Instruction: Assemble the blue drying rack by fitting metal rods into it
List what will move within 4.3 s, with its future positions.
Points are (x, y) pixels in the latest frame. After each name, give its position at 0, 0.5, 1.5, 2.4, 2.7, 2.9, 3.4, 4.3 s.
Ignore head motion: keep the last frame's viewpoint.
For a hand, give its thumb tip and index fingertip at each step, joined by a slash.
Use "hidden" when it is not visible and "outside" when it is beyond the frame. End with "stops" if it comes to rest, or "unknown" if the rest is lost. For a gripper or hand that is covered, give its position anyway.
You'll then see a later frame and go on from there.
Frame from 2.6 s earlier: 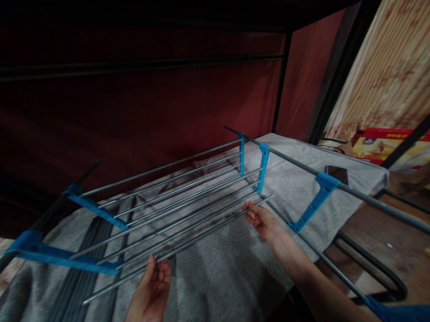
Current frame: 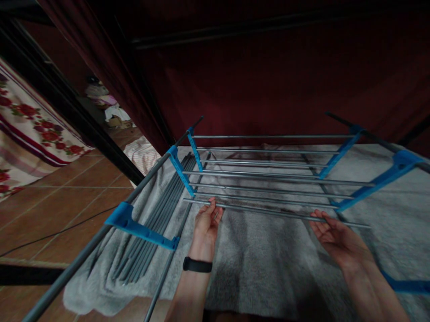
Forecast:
gray metal rod: (265, 211) (260, 212) (250, 210) (231, 205) (230, 205) (231, 205) (230, 206) (238, 205)
left hand: (215, 203)/(212, 202) (222, 206)/(221, 202) (226, 206)/(222, 203) (224, 206)/(222, 202) (224, 206)/(223, 202) (225, 206)/(223, 203) (227, 205)/(226, 205) (223, 203)/(225, 201)

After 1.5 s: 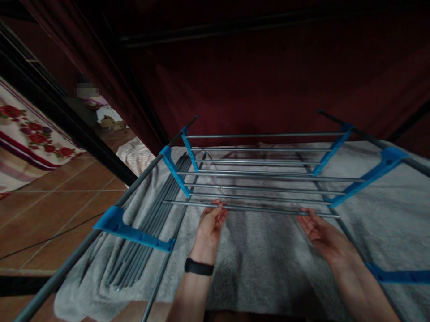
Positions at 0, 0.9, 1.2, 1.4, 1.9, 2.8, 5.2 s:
gray metal rod: (245, 208) (227, 205) (226, 205) (226, 204) (225, 205) (233, 204) (261, 207)
left hand: (222, 206)/(218, 203) (220, 206)/(218, 202) (220, 205)/(218, 202) (220, 206)/(219, 203) (223, 205)/(221, 204) (218, 203)/(220, 201) (191, 200)/(192, 197)
right hand: (307, 215)/(310, 210) (309, 212)/(312, 209) (312, 211)/(314, 208) (314, 210)/(316, 209) (315, 211)/(317, 209) (312, 212)/(315, 210) (322, 217)/(324, 214)

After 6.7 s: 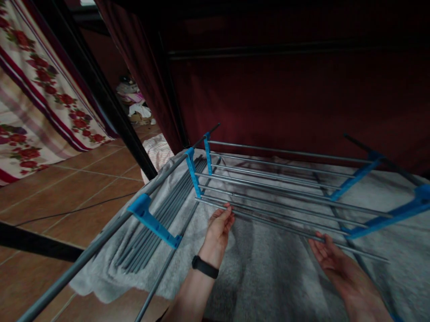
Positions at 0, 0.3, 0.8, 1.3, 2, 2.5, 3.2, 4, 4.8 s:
gray metal rod: (267, 222) (260, 222) (252, 221) (235, 211) (239, 212) (239, 211) (242, 213) (245, 218) (251, 220)
left hand: (232, 209)/(228, 209) (244, 217)/(240, 214) (251, 222)/(246, 217) (235, 214)/(232, 209) (233, 213)/(232, 208) (235, 212)/(233, 211) (233, 213)/(233, 208) (234, 214)/(234, 212) (238, 215)/(235, 213)
right hand: (325, 240)/(326, 237) (313, 237)/(316, 235) (304, 236)/(306, 232) (324, 238)/(326, 233) (331, 234)/(331, 231) (333, 233)/(334, 231) (336, 238)/(335, 232) (348, 242)/(343, 236) (344, 234)/(339, 229)

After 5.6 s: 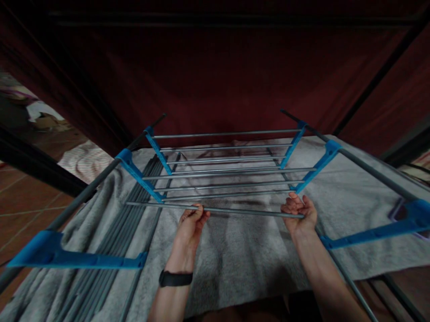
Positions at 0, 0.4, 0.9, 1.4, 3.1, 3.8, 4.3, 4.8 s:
gray metal rod: (215, 210) (210, 208) (209, 209) (212, 208) (226, 210) (221, 210) (235, 210) (232, 208)
left hand: (203, 207)/(199, 207) (203, 206)/(199, 211) (198, 209)/(196, 206) (202, 208)/(198, 209) (216, 210)/(211, 211) (207, 208)/(205, 209) (158, 211)/(158, 213) (165, 207)/(160, 211)
right hand: (304, 197)/(294, 196) (310, 197)/(296, 198) (289, 191)/(284, 190) (307, 194)/(298, 196) (313, 202)/(297, 195) (309, 208)/(308, 200) unknown

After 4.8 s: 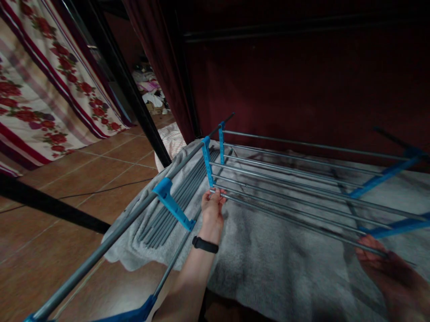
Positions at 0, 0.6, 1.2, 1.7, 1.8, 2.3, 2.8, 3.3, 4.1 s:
left hand: (220, 190)/(215, 192) (233, 192)/(227, 192) (236, 194)/(231, 193) (237, 195)/(232, 194) (237, 195)/(233, 194) (235, 196)/(230, 193) (226, 197)/(218, 190) stops

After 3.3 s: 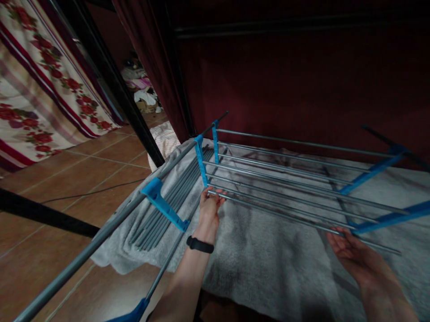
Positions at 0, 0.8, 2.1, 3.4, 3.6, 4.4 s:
left hand: (220, 196)/(212, 189) (220, 196)/(212, 187) (221, 197)/(212, 188) (224, 195)/(222, 193) (228, 196)/(225, 193) (230, 197)/(227, 195)

